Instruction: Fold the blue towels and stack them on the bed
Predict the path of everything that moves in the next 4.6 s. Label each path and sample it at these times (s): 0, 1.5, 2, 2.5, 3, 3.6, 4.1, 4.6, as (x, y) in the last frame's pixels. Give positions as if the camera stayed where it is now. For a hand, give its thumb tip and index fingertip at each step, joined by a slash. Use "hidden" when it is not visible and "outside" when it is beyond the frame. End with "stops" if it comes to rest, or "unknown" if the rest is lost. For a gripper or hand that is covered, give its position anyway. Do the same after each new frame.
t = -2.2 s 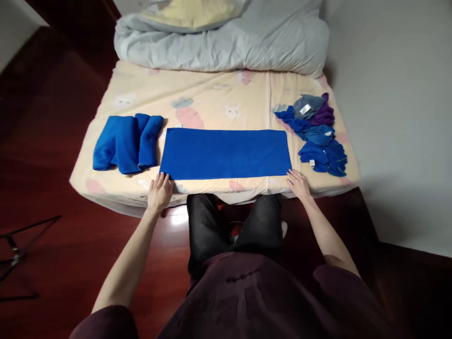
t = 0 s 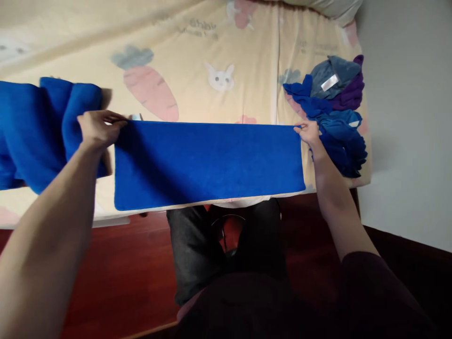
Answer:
left hand: (126, 119)/(122, 118) (175, 226)/(159, 217) (209, 235)/(205, 221) (233, 241)/(231, 235) (228, 222)/(231, 213) (229, 206)/(233, 199) (228, 198)/(235, 194) (219, 195)/(231, 190)
right hand: (293, 125)/(296, 125) (277, 222)/(279, 208) (270, 238)/(280, 224) (267, 235)/(276, 220) (266, 234)/(276, 219) unknown

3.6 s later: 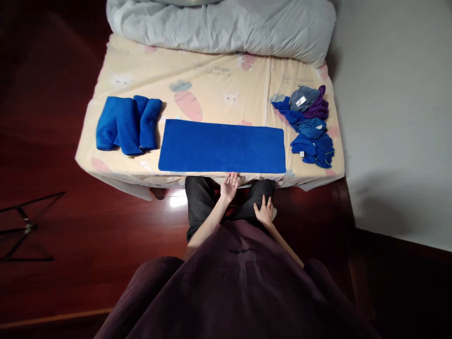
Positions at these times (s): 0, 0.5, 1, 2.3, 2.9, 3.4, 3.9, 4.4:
blue towel: (222, 148) (222, 148) (220, 147) (220, 146) (226, 141) (235, 116) (237, 120) (239, 134)
left hand: (229, 176)/(232, 172) (229, 171)/(234, 168) (223, 167)/(231, 164) (223, 170)/(227, 169) (186, 144)/(187, 152) (158, 53)/(161, 72) (164, 54)/(163, 66) (171, 85)/(172, 89)

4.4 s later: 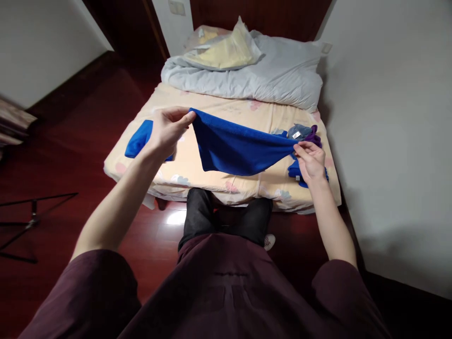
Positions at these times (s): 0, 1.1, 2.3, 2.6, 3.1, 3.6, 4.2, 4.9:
blue towel: (239, 148) (236, 121) (232, 166) (231, 168) stops
left hand: (197, 112)/(197, 115) (198, 110)/(197, 111) (213, 185)/(207, 190) (209, 188)/(200, 192) unknown
right hand: (292, 145)/(298, 145) (271, 131)/(277, 130) (252, 189)/(257, 187) (251, 193)/(257, 191) (251, 176)/(254, 175) (249, 151)/(251, 151) (252, 150)/(251, 149) (251, 148)/(250, 147)

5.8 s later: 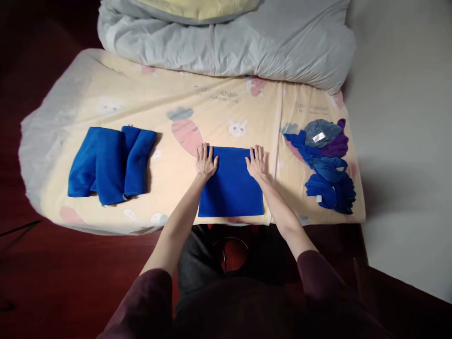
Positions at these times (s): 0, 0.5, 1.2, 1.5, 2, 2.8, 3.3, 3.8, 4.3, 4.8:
blue towel: (231, 182) (231, 182) (231, 182) (231, 182) (233, 182) (232, 191) stops
left hand: (220, 157)/(214, 146) (209, 217)/(204, 202) (206, 237)/(206, 225) (202, 223)/(199, 214) (203, 212)/(200, 218) (204, 225)/(203, 219) (202, 218)/(202, 215) (201, 212)/(200, 210) stops
right hand: (246, 157)/(251, 148) (255, 206)/(257, 194) (256, 242)/(253, 233) (261, 226)/(262, 215) (261, 217)/(261, 215) (256, 226)/(257, 218) (261, 222)/(259, 220) (261, 215)/(261, 214) (262, 209)/(260, 210) (262, 210)/(261, 212)

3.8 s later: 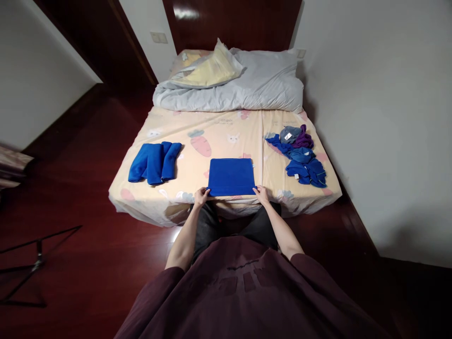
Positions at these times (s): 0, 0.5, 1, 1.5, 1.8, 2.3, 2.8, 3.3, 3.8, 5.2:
left hand: (210, 190)/(209, 190) (209, 189)/(209, 192) (208, 190)/(208, 194) (209, 190)/(207, 194) (209, 190)/(206, 193) (217, 193)/(219, 188) (213, 199)/(219, 190) (210, 192)/(214, 187) (212, 190)/(214, 186) (210, 189)/(210, 188)

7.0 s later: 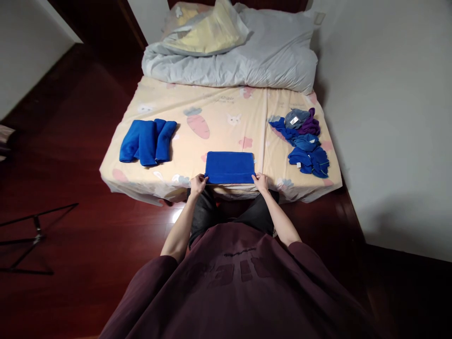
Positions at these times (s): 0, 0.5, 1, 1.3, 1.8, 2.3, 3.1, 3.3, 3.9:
left hand: (208, 177)/(206, 178) (215, 177)/(218, 174) (213, 184)/(217, 172) (207, 181)/(214, 174) (205, 179)/(210, 173) (206, 174)/(207, 172) (205, 171)/(204, 173) stops
right hand: (253, 176)/(253, 177) (243, 178)/(240, 174) (247, 183)/(242, 174) (251, 181)/(245, 175) (255, 179)/(250, 173) (254, 174)/(253, 170) (251, 171)/(251, 170) unknown

